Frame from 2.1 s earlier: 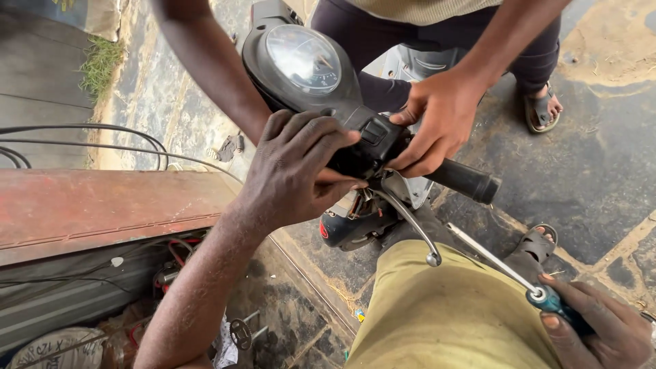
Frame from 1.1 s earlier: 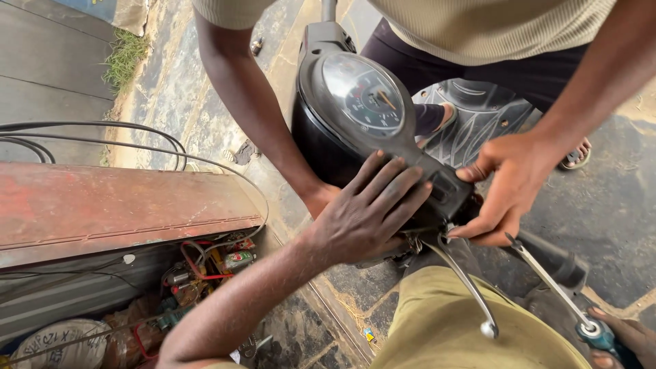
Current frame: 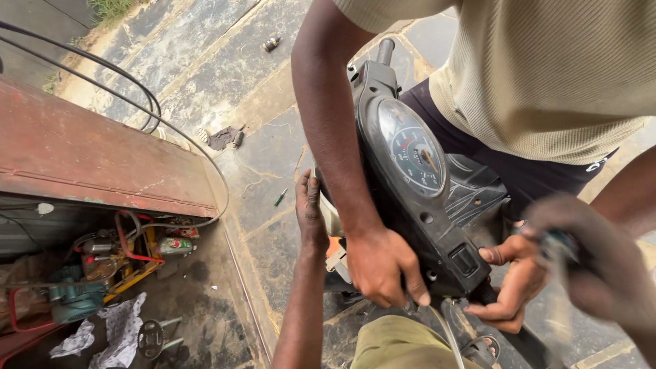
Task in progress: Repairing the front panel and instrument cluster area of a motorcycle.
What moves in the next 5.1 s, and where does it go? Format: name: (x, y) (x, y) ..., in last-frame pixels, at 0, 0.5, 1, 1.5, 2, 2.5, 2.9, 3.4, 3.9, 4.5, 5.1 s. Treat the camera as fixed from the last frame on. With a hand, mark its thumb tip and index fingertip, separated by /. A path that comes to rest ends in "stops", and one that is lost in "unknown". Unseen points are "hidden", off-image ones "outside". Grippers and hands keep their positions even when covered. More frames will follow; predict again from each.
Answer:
green-handled screwdriver: (557, 261) (409, 199) (405, 191) (448, 191) outside (612, 361) (611, 357) outside outside outside outside
black scooter handlebar with speedometer and cowl: (410, 195) (405, 190) (410, 177) (406, 162) (407, 157) (417, 147) (437, 148) (466, 161) (482, 177) (495, 183) (520, 195)
left hand: (314, 181)/(309, 169) (338, 130)/(332, 108) (378, 147)/(367, 102) (408, 221)/(406, 158) (443, 269)/(457, 219) (449, 273)/(469, 230) (477, 276)/(479, 230) (481, 275)/(491, 234) (494, 288)/(522, 236) (503, 287)/(542, 252) (495, 297)/(542, 294)
right hand: (531, 260)/(534, 229) (406, 183)/(396, 158) (402, 174)/(393, 148) (439, 176)/(441, 161) (570, 295)/(566, 274) (544, 331)/(547, 316) (551, 325)/(550, 311) outside outside outside outside

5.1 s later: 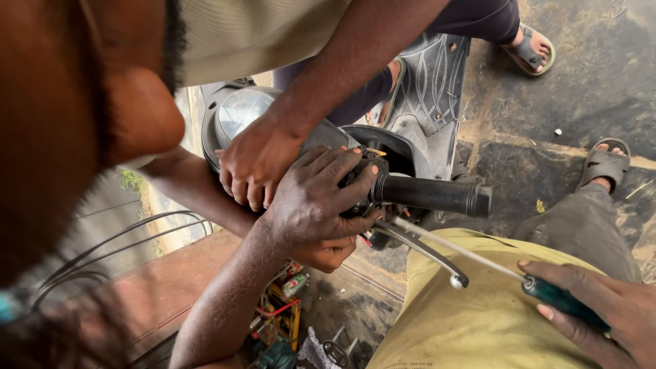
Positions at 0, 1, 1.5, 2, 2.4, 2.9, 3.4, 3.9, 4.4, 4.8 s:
green-handled screwdriver: (507, 272) (493, 266) (482, 268) (498, 263) (504, 270) (502, 278) (505, 273) (501, 258) (519, 261) (510, 252)
black scooter handlebar with speedometer and cowl: (287, 152) (285, 145) (282, 143) (281, 139) (278, 139) (270, 142) (270, 142) (270, 142) (266, 144) (262, 145)
left hand: (360, 229)/(380, 197) (372, 205)/(376, 162) (369, 205)/(373, 158) (369, 204)/(372, 158) (368, 206)/(369, 157) (408, 243)/(400, 191) (467, 241)/(458, 247) (393, 254)/(368, 182) (362, 216)/(333, 136) (343, 230)/(314, 146)
right hand: (544, 311)/(529, 267) (520, 310)/(508, 261) (509, 314)/(499, 267) (542, 310)/(545, 272) (539, 309)/(545, 267) (533, 308)/(539, 273) (539, 318)/(553, 281) (543, 309)/(546, 267) (575, 310)/(581, 277) (559, 304)/(567, 261)

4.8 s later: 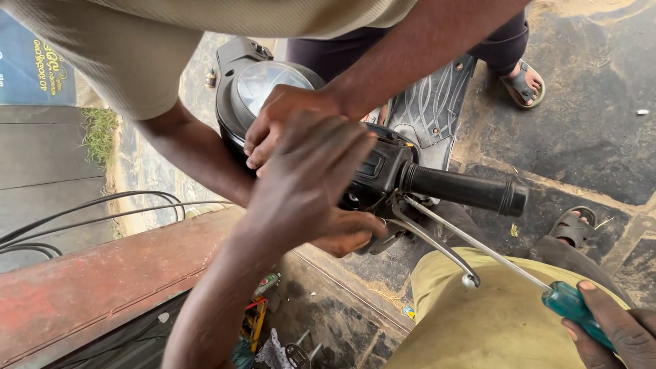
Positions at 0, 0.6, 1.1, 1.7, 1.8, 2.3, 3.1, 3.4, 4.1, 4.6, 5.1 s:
green-handled screwdriver: (521, 272) (520, 275) (519, 273) (522, 275) (523, 273) (525, 279) (527, 280) (513, 269) (507, 273) (500, 264) (505, 270)
black scooter handlebar with speedometer and cowl: (302, 133) (280, 142) (286, 142) (286, 140) (284, 140) (284, 137) (281, 144) (275, 145) (279, 142) (272, 146) (278, 139)
left hand: (384, 232)/(364, 141) (496, 271)/(508, 244) (496, 245)/(486, 248) (489, 246)/(476, 252) (489, 248)/(478, 252) (490, 258)/(472, 260) (485, 252)/(461, 263) (481, 252)/(460, 259) (469, 250)/(452, 256) (464, 243)/(450, 250) (468, 247)/(454, 251)
right hand: (565, 327)/(579, 285) (559, 326)/(570, 283) (570, 324)/(591, 289) (556, 332)/(577, 288) (563, 331)/(579, 296) (562, 333)/(573, 297) (581, 312)/(586, 314) (549, 321)/(572, 285) (534, 317)/(562, 287) (534, 322)/(560, 281) (541, 319)/(563, 283)

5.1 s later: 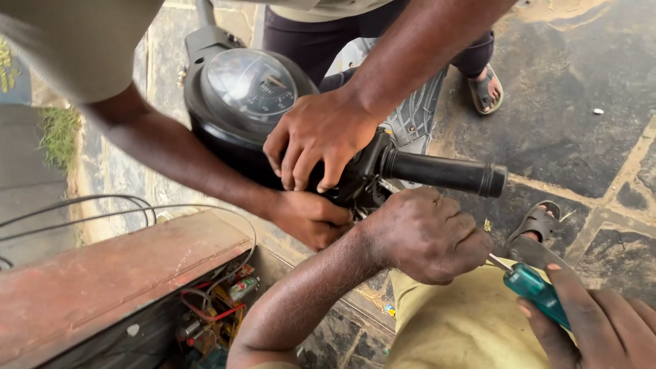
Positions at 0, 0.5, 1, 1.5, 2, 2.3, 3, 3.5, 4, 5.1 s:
green-handled screwdriver: (496, 262) (495, 266) (496, 267) (505, 258) (513, 271) (505, 270) (513, 279) (518, 279) (515, 278) (514, 263)
black scooter handlebar with speedometer and cowl: (274, 127) (272, 128) (273, 125) (272, 126) (277, 119) (279, 116) (280, 116) (285, 123) (282, 124) (290, 113)
left hand: (470, 237)/(456, 242) (474, 240)/(452, 244) (477, 241)/(455, 243) (473, 239)/(458, 239) (406, 224)/(409, 200) (410, 208)/(418, 183) (427, 209)/(444, 213) (428, 216)/(448, 218) (427, 217)/(447, 217) (419, 196)/(434, 171)
right hand: (533, 309)/(551, 274) (519, 306)/(549, 276) (525, 315)/(548, 282) (555, 295)/(557, 295) (554, 324)/(570, 290) (545, 325)/(563, 290) (536, 333)/(552, 310) (556, 335)/(576, 304) (545, 331)/(572, 306) (552, 318)/(572, 283)

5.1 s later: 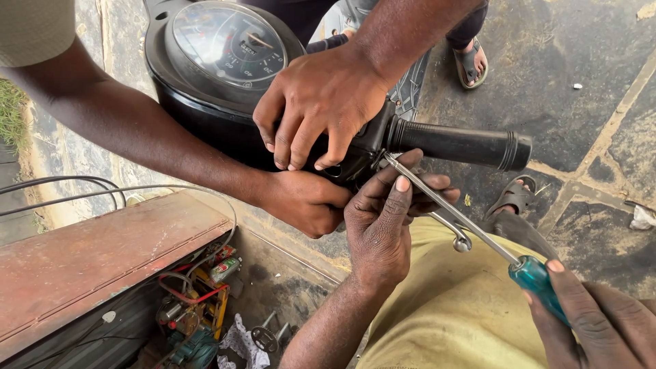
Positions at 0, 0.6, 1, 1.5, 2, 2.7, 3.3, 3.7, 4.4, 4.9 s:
green-handled screwdriver: (496, 247) (494, 248) (497, 250) (490, 246) (492, 245) (488, 250) (488, 253) (474, 239) (622, 210) (615, 247)
black scooter handlebar with speedometer and cowl: (258, 94) (254, 104) (252, 106) (248, 110) (250, 112) (246, 112) (242, 111) (247, 134) (213, 199) (216, 194)
left hand: (401, 183)/(416, 156) (401, 184)/(422, 167) (396, 180)/(419, 165) (393, 183)/(412, 164) (390, 182)/(409, 160) (386, 189)/(403, 166) (384, 188)/(401, 164) (378, 193)/(394, 171) (324, 249)/(294, 243) (305, 208)/(265, 212)
right hand: (533, 301)/(552, 265) (527, 309)/(542, 270) (535, 291)/(535, 282) (524, 299)/(540, 263) (540, 284)/(537, 267) (524, 302)/(537, 263) (517, 298)/(526, 265) (519, 274)/(520, 279) (635, 160)/(639, 141) (407, 128)/(387, 140)

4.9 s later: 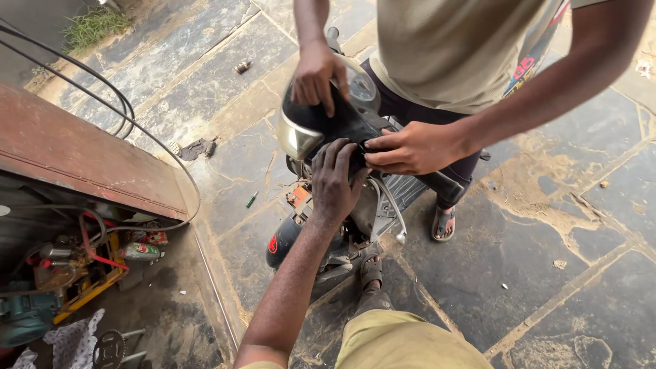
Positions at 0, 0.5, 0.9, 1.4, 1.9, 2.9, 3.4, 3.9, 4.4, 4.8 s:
green-handled screwdriver: outside (505, 364) (533, 341) (572, 308) (485, 176) (430, 119) (408, 97) (385, 108) (335, 91) (328, 90)
black scooter handlebar with speedometer and cowl: (338, 113) (327, 132) (339, 143) (342, 139) (362, 131) (358, 65) (355, 61) (346, 84) (340, 70) (347, 65)
left hand: (368, 168)/(351, 146) (387, 183)/(372, 138) (377, 197)/(362, 161) (304, 174)/(298, 165) (294, 136)/(305, 137) (334, 70)/(338, 53) (340, 61)/(347, 52) (332, 73)/(336, 72) (326, 82)/(336, 68) (326, 85)/(335, 69)
right hand: (441, 189)/(427, 184) (398, 181)/(380, 181) (391, 160)/(370, 163) (347, 159)/(305, 152) (352, 85)/(318, 113) (351, 76)/(338, 78) (353, 79)/(330, 89) (366, 122)/(369, 110) (336, 93)/(344, 91) (336, 94)/(343, 93)

